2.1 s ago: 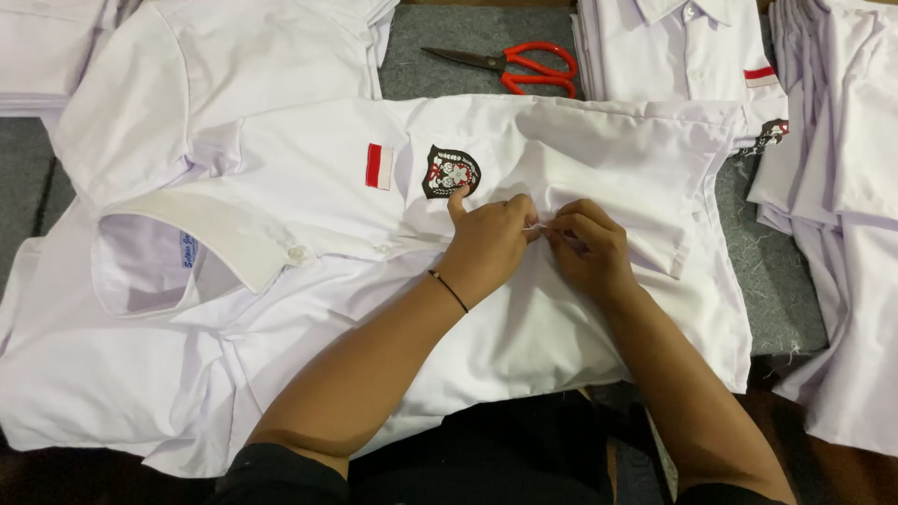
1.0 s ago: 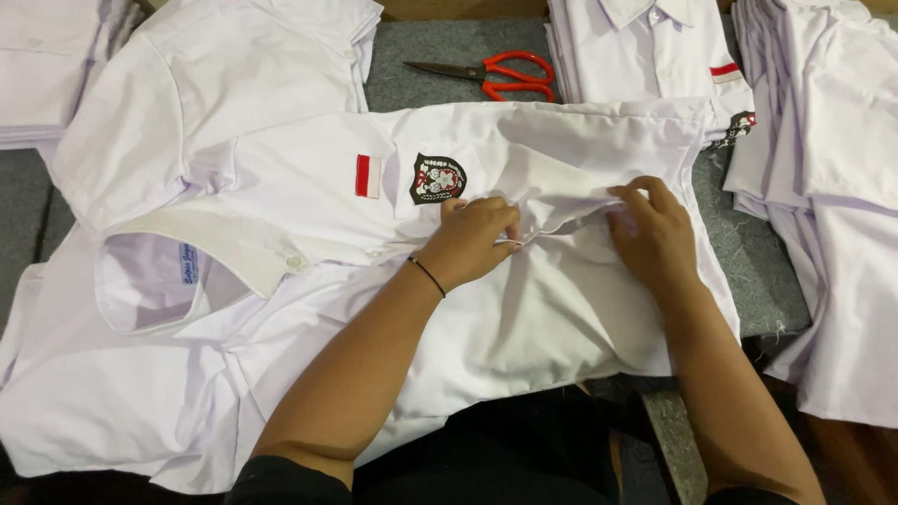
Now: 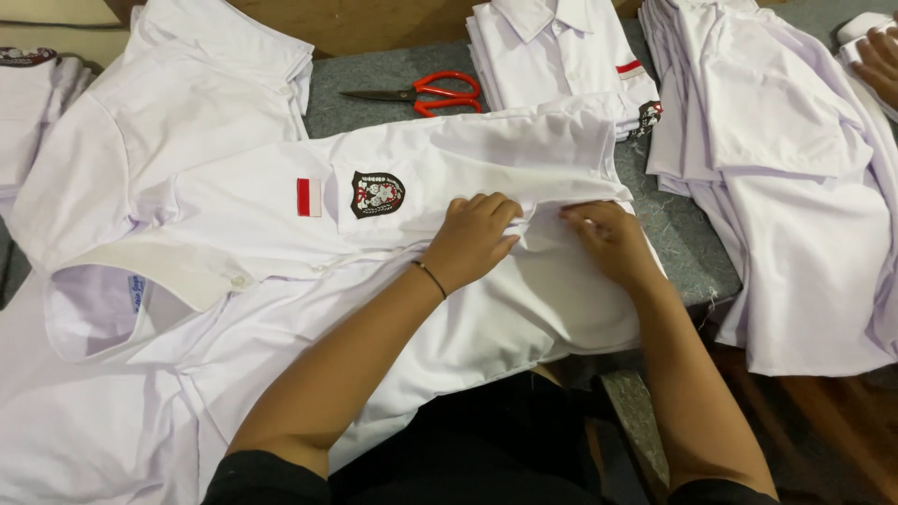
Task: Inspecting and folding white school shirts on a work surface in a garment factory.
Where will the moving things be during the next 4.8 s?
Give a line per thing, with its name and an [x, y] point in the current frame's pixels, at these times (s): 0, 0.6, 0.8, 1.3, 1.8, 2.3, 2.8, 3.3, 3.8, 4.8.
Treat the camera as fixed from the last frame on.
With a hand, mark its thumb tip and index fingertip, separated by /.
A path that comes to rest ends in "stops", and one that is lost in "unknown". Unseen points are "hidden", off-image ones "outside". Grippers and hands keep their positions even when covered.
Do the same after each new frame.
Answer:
left hand: [513, 237]/[516, 219] [531, 212]/[525, 204] [532, 217]/[528, 210] [529, 219]/[527, 218] [525, 211]/[528, 212] [527, 216]/[530, 212] [525, 213]/[529, 213] [524, 216]/[526, 215] [526, 215]/[529, 215] [523, 228]/[534, 224]
right hand: [570, 216]/[566, 216] [531, 230]/[532, 217] [537, 224]/[535, 221] [533, 230]/[535, 222] stops

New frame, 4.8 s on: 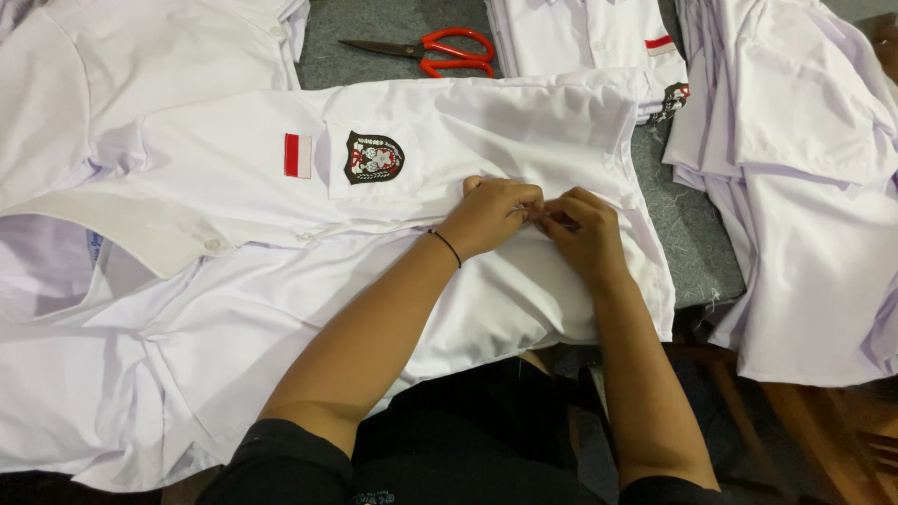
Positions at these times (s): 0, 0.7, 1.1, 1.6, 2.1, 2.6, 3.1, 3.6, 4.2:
white school shirt with badge: [359, 234] [365, 236] [364, 233] [368, 235] [366, 234] [364, 240] [354, 254] [353, 269] [357, 298]
left hand: [528, 212]/[540, 208] [532, 208]/[532, 213] [526, 206]/[540, 210] [533, 212]/[541, 204] [537, 232]/[539, 229] [400, 286]/[408, 241] [178, 350]/[163, 324] [170, 353]/[130, 308] [40, 293]/[74, 219]
right hand: [536, 217]/[542, 209] [542, 212]/[553, 213] [544, 214]/[552, 212] [541, 217]/[549, 199] [624, 211]/[621, 202] [634, 191]/[621, 190] [623, 194]/[640, 213] [674, 206]/[693, 202] [663, 253]/[652, 249]

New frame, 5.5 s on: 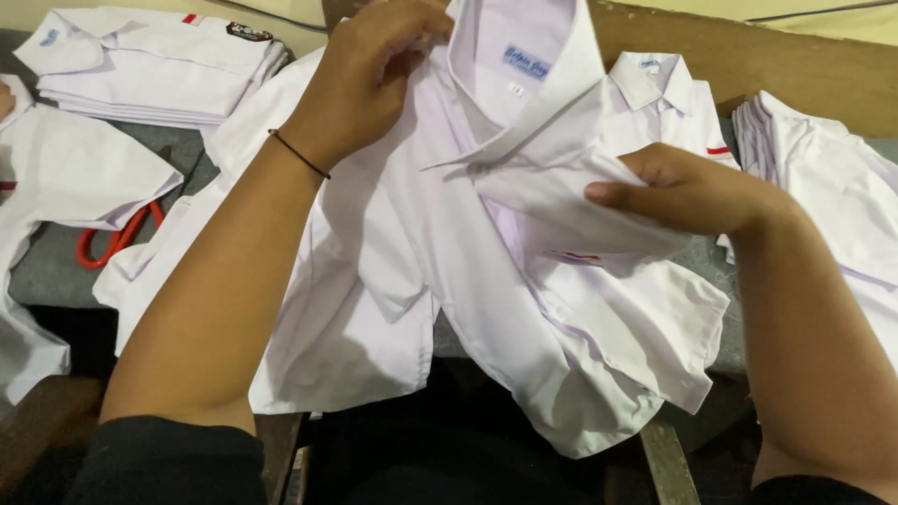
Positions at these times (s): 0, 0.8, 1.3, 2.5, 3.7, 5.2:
white school shirt with badge: [526, 267] [503, 267] [512, 270] [498, 358] [504, 350] [497, 298]
left hand: [396, 58]/[448, 35] [437, 303]/[412, 304] [429, 288]/[428, 302] [330, 396]/[313, 413] [489, 179]/[462, 158] [473, 145]/[479, 145]
right hand: [590, 194]/[637, 224] [620, 244]/[641, 261] [639, 258]/[632, 261] [635, 378]/[645, 380] [514, 192]/[518, 178] [529, 163]/[531, 158]

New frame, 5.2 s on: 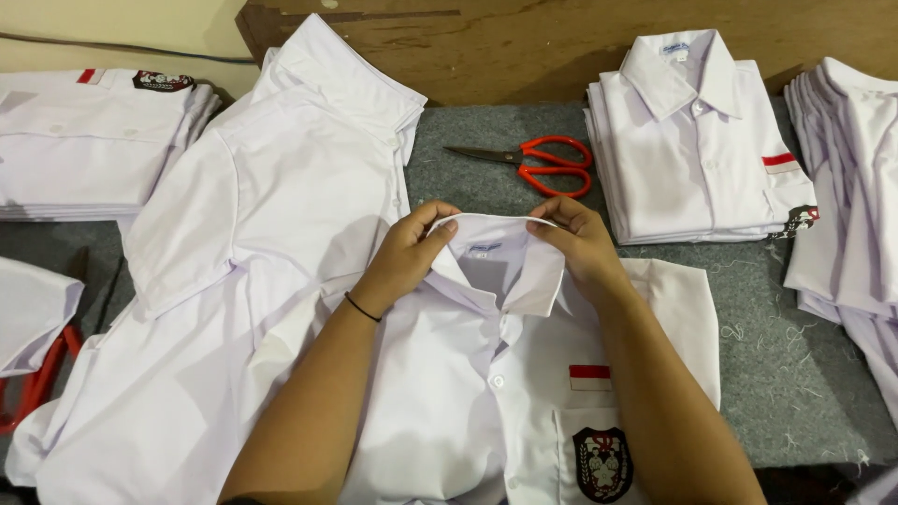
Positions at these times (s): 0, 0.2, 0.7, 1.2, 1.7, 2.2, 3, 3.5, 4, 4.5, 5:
left hand: [451, 223]/[461, 217] [438, 213]/[445, 215] [455, 249]/[498, 220] [467, 265]/[485, 261] [466, 266]/[463, 267] [458, 253]/[458, 265] [464, 252]/[478, 243] [462, 257]/[472, 251] [472, 240]/[475, 231] [515, 293]/[494, 289] [515, 286]/[512, 284]
right hand: [530, 226]/[532, 216] [521, 243]/[534, 232] [517, 282]/[514, 287] [532, 306]/[526, 312] [519, 319]/[519, 327] [523, 323]/[509, 312] [522, 287]/[514, 291] [532, 287]/[526, 305] [503, 273]/[509, 287] [517, 235]/[516, 246] [515, 238]/[521, 248]

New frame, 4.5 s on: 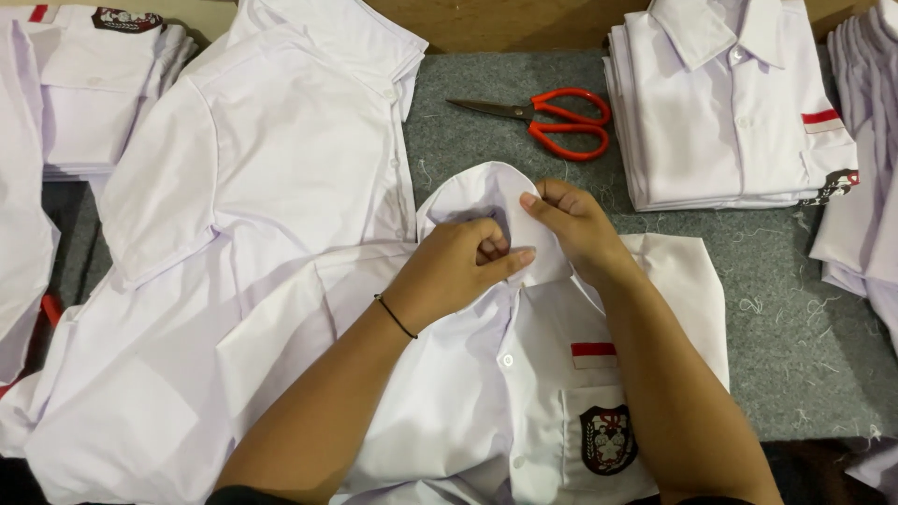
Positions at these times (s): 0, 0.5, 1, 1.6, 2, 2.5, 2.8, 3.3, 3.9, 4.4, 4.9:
left hand: [524, 261]/[500, 256] [523, 252]/[519, 250] [530, 279]/[517, 256] [529, 273]/[520, 261] [487, 215]/[482, 203] [473, 190]/[473, 203] [468, 192]/[478, 203] [462, 195]/[472, 194] [451, 186]/[459, 186] [457, 185]/[455, 200] [453, 193]/[456, 161]
right hand: [526, 197]/[524, 209] [523, 200]/[530, 210] [527, 190]/[538, 200] [532, 190]/[527, 179] [545, 186]/[537, 186] [544, 199]/[542, 193] [544, 213]/[541, 200] [554, 213]/[555, 179] [550, 205]/[551, 213] [549, 206]/[542, 225] [530, 208]/[527, 222]

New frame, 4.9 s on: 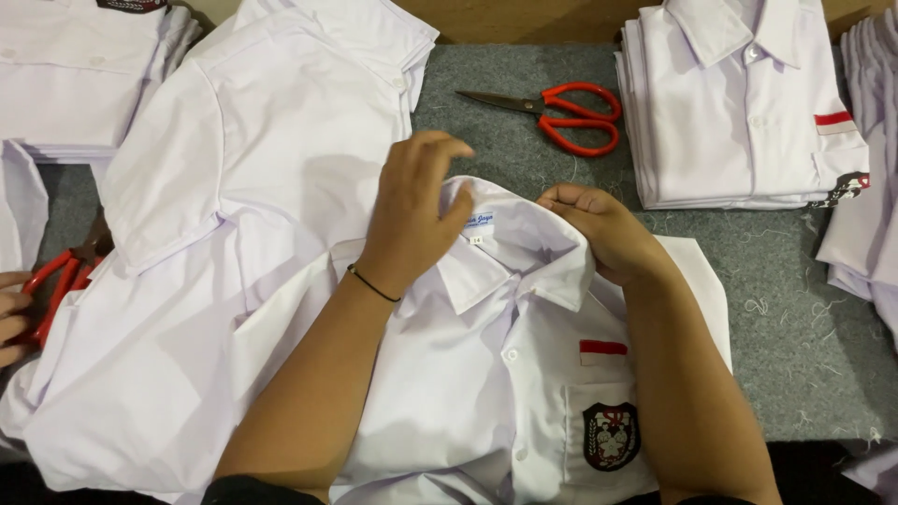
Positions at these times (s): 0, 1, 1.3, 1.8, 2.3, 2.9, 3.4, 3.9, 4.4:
left hand: [463, 186]/[468, 153] [518, 225]/[529, 236] [521, 221]/[525, 235] [540, 237]/[537, 233] [562, 262]/[570, 270] [487, 203]/[467, 187] [464, 190]/[480, 195] [483, 204]/[488, 220] [485, 213]/[502, 223]
right hand: [539, 204]/[536, 217] [542, 210]/[534, 216] [539, 218]/[542, 206] [559, 200]/[555, 235] [539, 198]/[529, 206] [568, 191]/[561, 195] [554, 197]/[551, 213] [573, 207]/[575, 223] [575, 203]/[577, 224]

